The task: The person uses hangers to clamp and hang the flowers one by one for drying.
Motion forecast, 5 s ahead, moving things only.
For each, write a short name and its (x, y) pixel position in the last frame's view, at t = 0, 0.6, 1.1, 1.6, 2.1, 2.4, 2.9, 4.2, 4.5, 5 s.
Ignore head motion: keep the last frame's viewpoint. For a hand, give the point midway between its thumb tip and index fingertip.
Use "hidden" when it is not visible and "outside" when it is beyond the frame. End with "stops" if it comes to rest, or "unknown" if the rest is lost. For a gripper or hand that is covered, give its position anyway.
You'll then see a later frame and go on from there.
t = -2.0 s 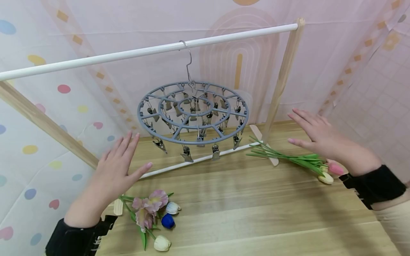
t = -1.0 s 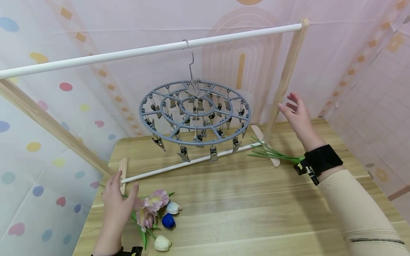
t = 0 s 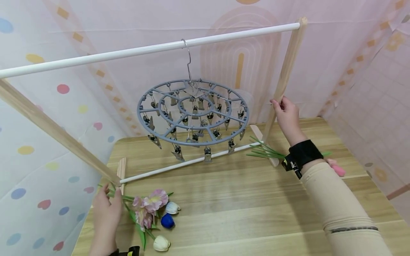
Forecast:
cream tulip with green stem and leaves: (135, 219) (135, 219) (136, 221) (138, 218) (131, 218) (129, 211) (129, 210) (131, 193) (151, 187) (162, 186)
left hand: (104, 184) (119, 196) (115, 203) (116, 200) (104, 195) (100, 190) (98, 187) (91, 182) (112, 178) (128, 177)

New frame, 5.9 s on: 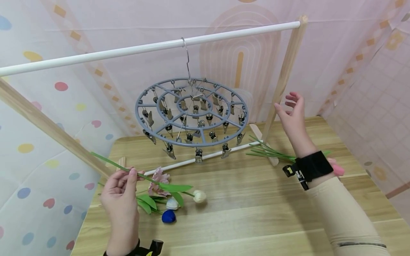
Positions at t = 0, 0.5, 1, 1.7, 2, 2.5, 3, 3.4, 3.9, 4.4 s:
cream tulip with green stem and leaves: (156, 182) (159, 180) (165, 180) (167, 181) (169, 180) (172, 178) (179, 174) (183, 174) (185, 173) (186, 173)
left hand: (125, 169) (130, 168) (136, 169) (140, 170) (143, 168) (147, 168) (153, 168) (158, 169) (161, 167) (161, 166)
right hand: (272, 98) (249, 128) (208, 167) (189, 157) (186, 156) (191, 155) (192, 156) (191, 160) (192, 163) (191, 163)

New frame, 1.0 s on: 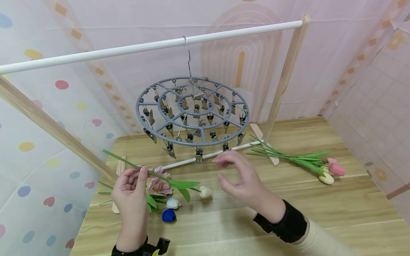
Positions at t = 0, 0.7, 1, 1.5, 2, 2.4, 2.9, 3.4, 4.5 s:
cream tulip with green stem and leaves: (165, 179) (167, 180) (169, 179) (172, 177) (179, 174) (183, 173) stops
left hand: (136, 168) (140, 169) (143, 167) (147, 167) (153, 167) (158, 167) (161, 166) stops
right hand: (208, 166) (189, 156) (187, 155) (191, 154) (193, 156) (191, 159) (192, 162) stops

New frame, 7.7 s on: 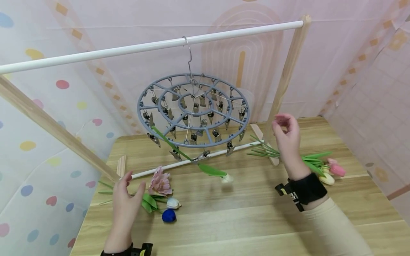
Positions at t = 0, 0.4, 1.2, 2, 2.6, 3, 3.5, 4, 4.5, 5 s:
pale pink ruffled flower with thin stem: (160, 183) (160, 183) (160, 183) (160, 183) (161, 187) (159, 190) (156, 196) (158, 197) (157, 194) (158, 192)
left hand: (130, 175) (125, 178) (123, 183) (119, 196) (121, 199) (117, 196) (115, 184) (114, 177) (116, 175) (118, 174)
right hand: (265, 119) (272, 98) (265, 97) (265, 97) (265, 97) (266, 97) (265, 97) (265, 97) (265, 97) (267, 100)

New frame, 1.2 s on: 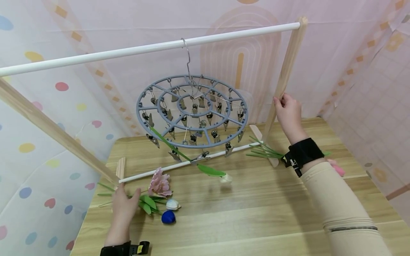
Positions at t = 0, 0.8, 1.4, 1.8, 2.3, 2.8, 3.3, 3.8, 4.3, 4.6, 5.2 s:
pale pink ruffled flower with thin stem: (160, 184) (160, 184) (159, 187) (157, 190) (154, 196) (155, 196) (155, 193) (155, 191) (157, 189) (158, 189) (163, 187)
left hand: (121, 184) (118, 196) (120, 200) (116, 197) (114, 185) (113, 178) (114, 175) (117, 174) (118, 173) (118, 172) (120, 171)
right hand: (264, 98) (263, 98) (264, 98) (264, 98) (264, 98) (264, 98) (264, 98) (265, 101) (265, 108) (243, 118) (168, 170)

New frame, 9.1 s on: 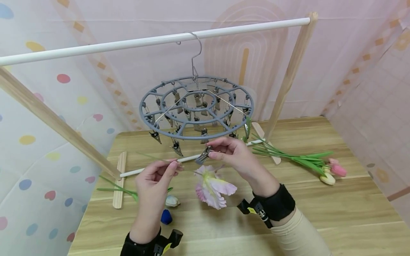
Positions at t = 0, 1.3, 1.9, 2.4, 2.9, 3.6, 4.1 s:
pale pink ruffled flower with thin stem: (206, 179) (207, 171) (206, 170) (206, 170) (207, 170) (211, 167) (220, 155)
left hand: (167, 162) (169, 154) (167, 153) (168, 153) (169, 152) (165, 155) (163, 158)
right hand: (200, 150) (201, 152) (198, 152) (198, 151) (198, 150) (199, 150) (216, 146)

